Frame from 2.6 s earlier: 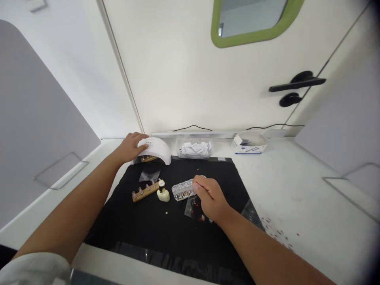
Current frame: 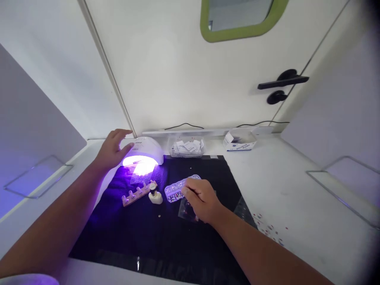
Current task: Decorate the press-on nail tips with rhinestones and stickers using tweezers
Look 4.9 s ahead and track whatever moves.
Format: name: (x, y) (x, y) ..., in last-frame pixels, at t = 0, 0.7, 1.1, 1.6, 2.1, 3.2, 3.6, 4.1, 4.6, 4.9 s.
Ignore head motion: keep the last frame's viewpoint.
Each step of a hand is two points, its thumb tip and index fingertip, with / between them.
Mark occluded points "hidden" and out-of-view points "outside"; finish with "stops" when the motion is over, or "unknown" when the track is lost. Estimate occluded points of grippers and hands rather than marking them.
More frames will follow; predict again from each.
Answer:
left hand: (136, 146)/(137, 133) (139, 180)/(142, 175) (139, 181)/(142, 176) (139, 182)/(142, 178) (138, 182)/(142, 177) (135, 178)/(139, 172) stops
right hand: (182, 186)/(195, 197) (188, 180)/(187, 186) (176, 210)/(170, 186) (176, 223)/(169, 190) unknown

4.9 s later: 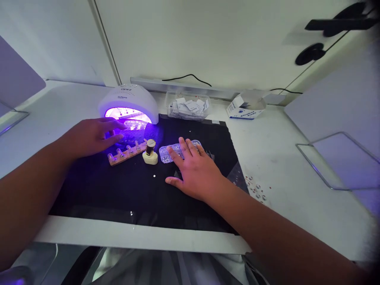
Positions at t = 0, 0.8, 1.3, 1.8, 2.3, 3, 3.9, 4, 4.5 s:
clear rhinestone case: (178, 150) (178, 151) (177, 151) (178, 152) (177, 150) (176, 149) (181, 140) stops
left hand: (121, 136)/(123, 128) (114, 124)/(115, 117) (117, 127)/(120, 120) (118, 128)/(120, 122) (117, 128)/(119, 122) (115, 127)/(116, 120) (115, 128)/(116, 124) (115, 129)/(116, 125) (120, 166)/(117, 159)
right hand: (164, 179)/(168, 148) (175, 159)/(171, 158) (180, 159)/(174, 160) (187, 158)/(181, 139) (181, 160)/(179, 139) (191, 155)/(185, 135) (187, 145)/(191, 132) (188, 146)/(191, 131) (190, 150)/(186, 133)

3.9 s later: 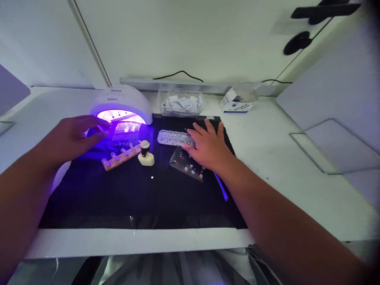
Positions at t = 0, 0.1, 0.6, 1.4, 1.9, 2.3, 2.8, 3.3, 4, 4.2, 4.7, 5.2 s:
wooden holder with nail tips: (122, 157) (122, 157) (124, 156) (122, 154) (100, 143) (148, 199) (164, 195) (165, 195) stops
small white handheld UV lamp: (145, 154) (145, 154) (145, 154) (145, 154) (145, 154) (145, 154) (145, 154) (145, 154) (145, 154) (145, 154) (145, 154) (118, 137)
left hand: (108, 132)/(109, 127) (107, 133)/(109, 129) (116, 170)/(113, 163) (106, 163)/(109, 162) (83, 154)/(89, 150) (116, 197)/(116, 199) (142, 197)/(145, 193) (138, 196)/(139, 192) (121, 162)/(116, 167) (131, 162)/(130, 164) (150, 165)/(147, 155) (123, 148)/(117, 147)
right hand: (184, 143)/(187, 130) (184, 144)/(186, 129) (187, 148)/(181, 132) (194, 148)/(183, 131) (195, 144)/(184, 127) (194, 144)/(181, 128) (195, 144)/(182, 126) (195, 143)/(184, 127) (200, 136)/(191, 132) (201, 140)/(194, 138) (215, 130)/(210, 129) (211, 133)/(205, 130)

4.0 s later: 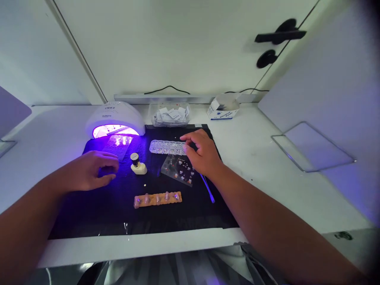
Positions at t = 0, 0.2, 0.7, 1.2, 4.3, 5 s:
small white handheld UV lamp: (138, 165) (138, 165) (137, 164) (112, 150) hidden (81, 142)
left hand: (115, 172)/(111, 178) (124, 172)/(125, 173) (143, 173)/(140, 164) (117, 159)/(112, 158) unknown
right hand: (185, 145)/(178, 141) (185, 148)/(179, 148) (198, 139)/(193, 139) (195, 142)/(189, 139) (232, 166)/(232, 164) (230, 160)/(224, 141)

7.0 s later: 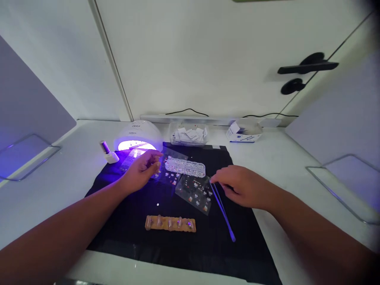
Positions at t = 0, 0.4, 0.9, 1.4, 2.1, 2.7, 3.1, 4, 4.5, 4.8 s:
clear nail sticker sheet: (168, 169) (169, 170) (169, 171) (170, 174) (173, 175) (183, 183) (183, 190) (183, 183) stops
blue tweezers: (223, 209) (224, 210) (225, 211) (232, 203) (247, 165) (214, 185) (222, 198) (214, 200) stops
left hand: (161, 162)/(162, 157) (162, 167)/(165, 164) (162, 167)/(165, 163) (164, 171)/(166, 168) (166, 176)/(169, 170) (170, 184)/(171, 178) (175, 190)/(181, 179) (173, 188)/(181, 186) stops
right hand: (224, 187)/(210, 188) (220, 192)/(215, 201) (226, 191)/(215, 197) (227, 179)/(224, 182) (227, 167)/(232, 167) (200, 189)/(194, 187) (202, 202)/(193, 195) (194, 204)/(186, 196) stops

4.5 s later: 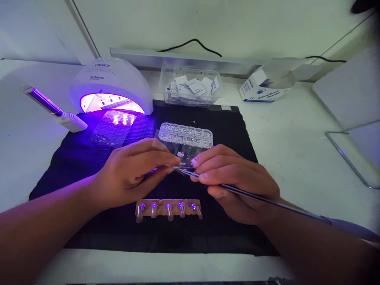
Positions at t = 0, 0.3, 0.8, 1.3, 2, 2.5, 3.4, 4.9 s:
wooden holder with nail tips: (169, 208) (169, 208) (169, 208) (169, 208) (171, 211) (176, 206) stops
clear nail sticker sheet: (184, 158) (184, 158) (177, 161) (163, 151) stops
blue tweezers: (261, 199) (260, 200) (279, 183) (256, 168) (228, 186) (217, 173) (217, 173) (209, 172)
left hand: (171, 166)/(183, 167) (171, 166)/(184, 166) (165, 156)/(171, 144) (158, 142)/(162, 123) (154, 211)/(162, 199) (168, 219)/(166, 209) (172, 205)/(175, 209) (163, 218)/(173, 225)
right hand: (205, 193)/(196, 188) (207, 193)/(195, 188) (226, 179)/(218, 175) (214, 175)/(218, 176) (193, 204)/(202, 196) (189, 194)/(202, 185) (189, 191)/(202, 187) (182, 191)/(195, 184)

